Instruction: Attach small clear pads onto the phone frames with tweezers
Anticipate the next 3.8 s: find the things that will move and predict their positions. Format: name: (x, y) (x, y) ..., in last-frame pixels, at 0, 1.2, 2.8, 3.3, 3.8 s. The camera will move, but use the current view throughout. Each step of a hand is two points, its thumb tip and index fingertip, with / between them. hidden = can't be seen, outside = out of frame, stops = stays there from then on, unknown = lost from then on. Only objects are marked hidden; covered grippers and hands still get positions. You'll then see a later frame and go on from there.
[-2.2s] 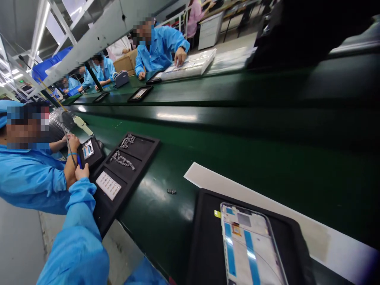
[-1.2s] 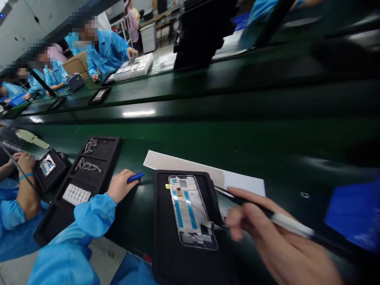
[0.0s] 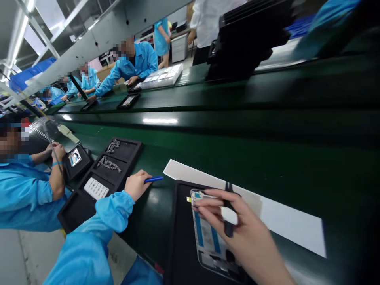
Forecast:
blue pen-shaped tool with yellow tip: (153, 180) (214, 266) hidden hidden hidden
black tweezers with white wrap: (229, 211) (245, 230) (285, 236) hidden (269, 215)
left hand: (150, 182)/(153, 178) (206, 229)/(214, 223) unknown
right hand: (201, 204)/(204, 194) (219, 221)/(215, 209) (246, 230)/(261, 214) unknown

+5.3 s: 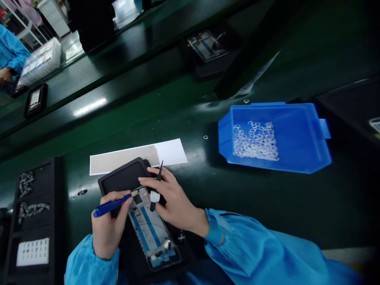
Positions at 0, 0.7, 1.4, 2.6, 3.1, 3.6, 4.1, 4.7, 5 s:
blue pen-shaped tool with yellow tip: (114, 204) (122, 202) (112, 206) (100, 221) (142, 210) (134, 170) (153, 160) (153, 160) (116, 162)
black tweezers with white wrap: (156, 192) (155, 192) (155, 191) (155, 192) (155, 193) (179, 141) (173, 135) (179, 134) (176, 177)
left hand: (128, 198)/(123, 196) (134, 196)/(131, 193) (129, 197)/(125, 197) (110, 204)/(114, 203) (126, 201)/(135, 190) (133, 167)/(133, 163) (153, 160)/(151, 156) (151, 159)/(152, 156) (124, 162)/(127, 163)
right hand: (159, 197)/(140, 183) (159, 197)/(140, 186) (158, 196)/(140, 186) (156, 196)/(140, 187) (153, 195)/(140, 189) (168, 138)/(163, 138) (158, 136)/(165, 139) (161, 132)/(169, 137) (156, 175)/(165, 180)

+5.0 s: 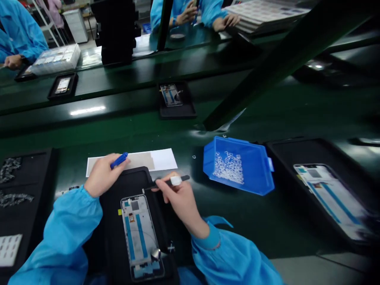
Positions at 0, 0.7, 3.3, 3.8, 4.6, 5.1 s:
blue pen-shaped tool with yellow tip: (119, 161) (132, 189) hidden (58, 142) (68, 198) (76, 196)
black tweezers with white wrap: (172, 181) (162, 191) hidden (173, 190) (149, 197) (126, 198)
black tray with phone frame: (139, 230) (139, 230) hidden (77, 120) stops
left hand: (128, 161)/(128, 164) (133, 193)/(130, 198) unknown
right hand: (156, 177)/(162, 184) (146, 190)/(150, 196) unknown

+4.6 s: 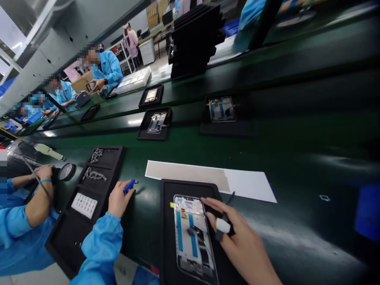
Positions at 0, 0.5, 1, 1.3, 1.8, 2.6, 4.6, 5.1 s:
blue pen-shaped tool with yellow tip: (129, 187) (137, 187) (136, 193) (139, 188) (115, 219) (139, 200) (160, 189) (176, 192)
black tweezers with white wrap: (223, 222) (192, 208) (163, 203) (179, 193) (179, 199) (193, 204) hidden (214, 209)
left hand: (132, 189)/(132, 182) (142, 188)/(143, 186) (151, 200)/(150, 202) (143, 191)/(143, 189) (115, 211)/(139, 213) (152, 196)/(156, 201) (175, 193)/(170, 191) (189, 195)/(186, 191)
right hand: (210, 213)/(203, 201) (180, 202)/(171, 192) (154, 200)/(144, 196) (165, 194)/(161, 181) (172, 199)/(161, 183) (173, 198)/(171, 183) unknown

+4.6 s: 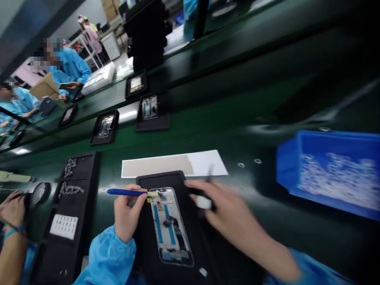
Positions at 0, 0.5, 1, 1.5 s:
blue pen-shaped tool with yellow tip: (131, 192) (146, 191) (148, 191) (161, 189)
left hand: (145, 192)/(141, 191) (158, 190)/(155, 187) (160, 190)/(158, 187) (168, 188)/(165, 185)

